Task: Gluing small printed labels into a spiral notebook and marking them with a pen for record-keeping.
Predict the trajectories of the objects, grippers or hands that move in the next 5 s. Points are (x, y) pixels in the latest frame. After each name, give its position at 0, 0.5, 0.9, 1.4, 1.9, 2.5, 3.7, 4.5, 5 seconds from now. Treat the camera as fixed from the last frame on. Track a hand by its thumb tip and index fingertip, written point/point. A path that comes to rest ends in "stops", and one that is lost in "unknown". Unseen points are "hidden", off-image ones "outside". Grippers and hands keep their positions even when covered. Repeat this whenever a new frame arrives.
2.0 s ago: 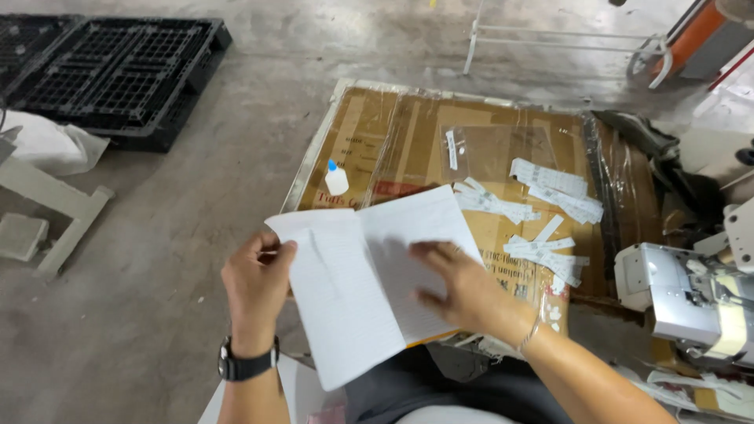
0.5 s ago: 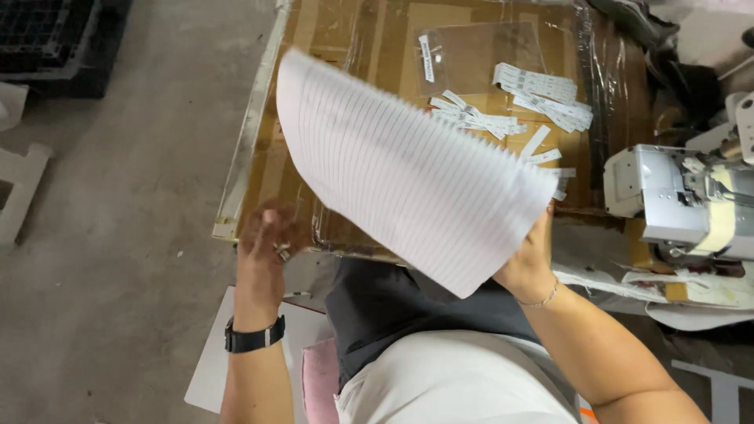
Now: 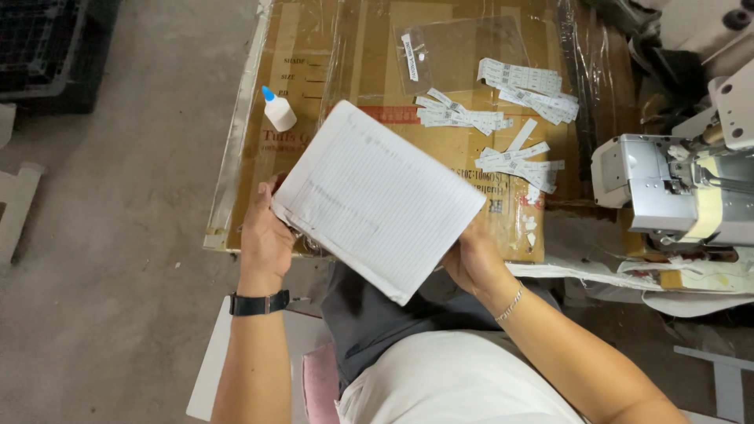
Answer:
lined spiral notebook: (377, 200) (383, 216) (402, 220) (396, 216) (397, 211) (399, 217) stops
white glue bottle with blue tip: (279, 112) (279, 112) (279, 112) (279, 112) (268, 101) (327, 163) (342, 168) (359, 208) (351, 185)
left hand: (263, 181)/(286, 173) (328, 166)/(302, 153) (336, 156)/(328, 149) (286, 133)/(224, 104) (282, 105)/(263, 91) (310, 167)/(320, 150) (322, 165)/(337, 153) (340, 203)/(350, 197) (329, 186)/(343, 172)
right hand: (446, 216)/(429, 205) (473, 274)/(464, 266) (448, 230)/(444, 192) (366, 235)/(369, 181) (361, 260)/(353, 196) (380, 293)/(369, 244) (383, 298)/(372, 250) (386, 301)/(376, 255) (385, 305)/(372, 257)

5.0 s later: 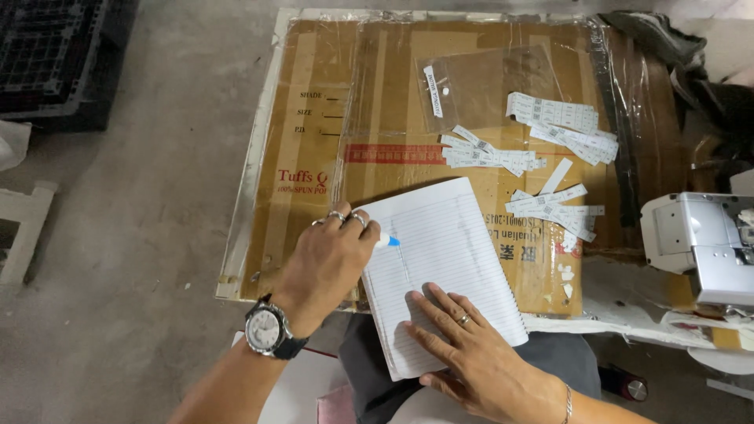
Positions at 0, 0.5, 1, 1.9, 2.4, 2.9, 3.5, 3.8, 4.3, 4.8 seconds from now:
white glue bottle with blue tip: (378, 239) (366, 211) (428, 201) (444, 213) (468, 252) (463, 247) (441, 209) (435, 196) (426, 175) (319, 133)
left hand: (354, 240)/(370, 226) (339, 215)/(362, 192) (403, 194)/(424, 187) (423, 209)/(432, 204) (444, 240)/(453, 248) (439, 240)/(448, 242) (428, 204)/(431, 198) (415, 191)/(426, 187) (422, 180)/(432, 164) (333, 136)/(317, 120)
right hand: (418, 378)/(403, 323) (419, 380)/(405, 325) (518, 316)/(519, 272) (520, 323)/(518, 278) (523, 327)/(523, 281) (523, 330)/(521, 287) (522, 327)/(517, 284) (521, 326)/(516, 284) (531, 311)/(531, 265) (552, 137)/(560, 114)

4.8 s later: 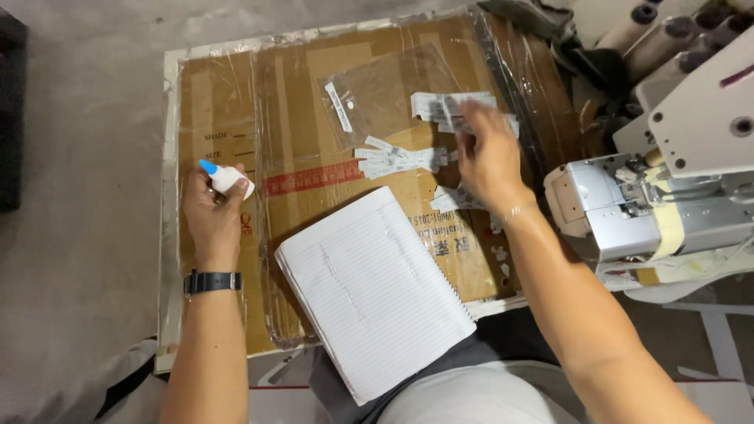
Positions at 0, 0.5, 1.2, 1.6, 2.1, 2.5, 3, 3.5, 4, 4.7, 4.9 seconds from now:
white glue bottle with blue tip: (229, 180) (234, 191) stops
wide three-row printed label: (450, 105) (427, 105) (425, 104) (418, 108) (379, 135) (395, 341) (379, 313) (381, 311) (378, 288) (372, 278) (371, 285)
left hand: (244, 180)/(223, 168) (257, 193)/(235, 167) (258, 198)/(209, 162) (241, 233)/(184, 180) (225, 284)/(196, 234) (365, 316)/(360, 319) (329, 331)/(327, 328) (326, 332)/(325, 321) (328, 308)/(324, 313) (325, 294)/(326, 300) (334, 300)/(328, 311)
right hand: (458, 135)/(459, 112) (422, 115)/(423, 99) (423, 118)/(414, 77) (418, 111)/(414, 99) (404, 132)/(388, 124) (372, 316)/(370, 294) (430, 300)/(433, 292) (445, 294)/(432, 276) (436, 268)/(428, 259) (416, 250)/(421, 258) (413, 255)/(422, 264)

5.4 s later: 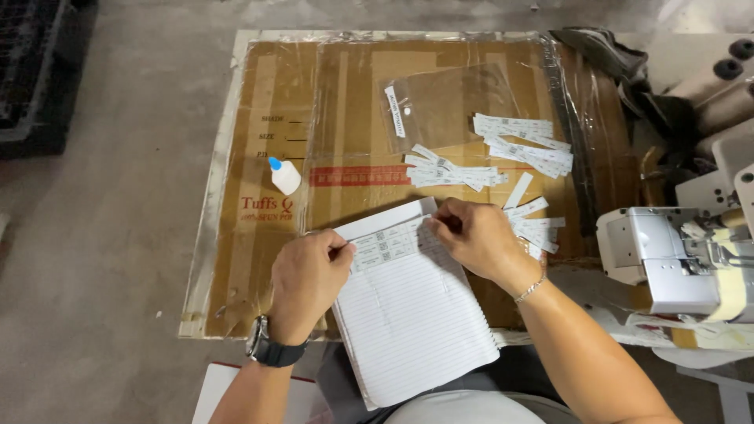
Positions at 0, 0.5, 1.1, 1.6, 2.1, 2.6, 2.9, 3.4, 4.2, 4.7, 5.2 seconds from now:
two-row printed label strip: (512, 125) (512, 125) (512, 125) (512, 125) (512, 125) (512, 125) (512, 125) (512, 125) (497, 129) (489, 127) (500, 112)
left hand: (349, 251)/(346, 251) (351, 253)/(346, 252) (349, 253)/(347, 254) (349, 254)/(346, 253) (362, 259)/(324, 233) (355, 266)/(324, 234) (358, 248)/(323, 231) (336, 249)/(317, 233) (308, 296)/(306, 282) (304, 295)/(301, 283) (310, 299)/(306, 285)
right hand: (432, 226)/(438, 222) (428, 227)/(433, 225) (427, 230)/(433, 226) (428, 229)/(434, 226) (428, 232)/(441, 225) (427, 226)/(444, 217) (426, 228)/(444, 219) (510, 169)/(512, 159) (505, 139)/(504, 123) (487, 133)/(478, 113) (501, 111)/(499, 115)

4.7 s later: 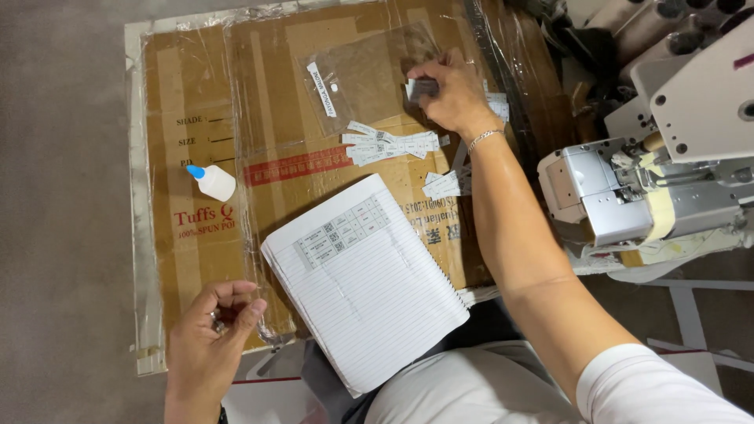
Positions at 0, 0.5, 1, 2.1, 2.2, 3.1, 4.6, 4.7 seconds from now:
two-row printed label strip: (424, 87) (431, 70) (327, 254) (353, 260) (352, 259) (354, 257) stops
left hand: (261, 303)/(256, 291) (267, 306)/(261, 292) (346, 261)/(322, 259) (316, 279)/(316, 272) (314, 278)/(306, 263) (318, 278)/(303, 262) (305, 280)/(288, 267) (281, 286)/(269, 273)
right hand: (423, 94)/(409, 75) (432, 69)/(429, 73) (335, 256)/(308, 230) (387, 240)/(387, 225) (390, 235)/(390, 216) (393, 234)/(393, 210) (410, 205)/(407, 188) (435, 158)/(434, 147)

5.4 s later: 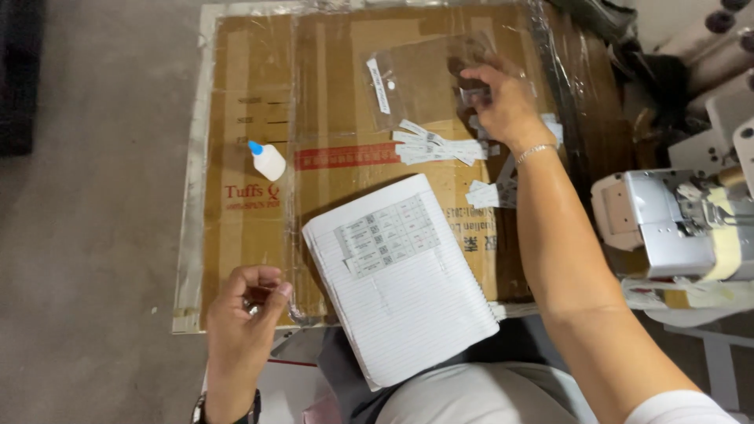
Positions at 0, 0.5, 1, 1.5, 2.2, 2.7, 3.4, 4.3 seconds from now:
two-row printed label strip: (477, 95) (468, 103) (459, 163) (412, 276) (407, 276) (404, 274) (404, 274) (416, 281)
left hand: (287, 288)/(280, 278) (293, 286)/(287, 277) (390, 276)/(359, 225) (387, 280)/(381, 277) (370, 290)/(364, 295) (369, 287)/(361, 295) (366, 287)/(359, 294) (434, 306)/(389, 237)
right hand: (476, 100)/(463, 77) (463, 101)/(461, 94) (458, 139)/(436, 169) (412, 297)/(407, 266) (450, 259)/(457, 266) (449, 256)/(458, 263) (448, 259)/(457, 262) (418, 287)/(417, 216)

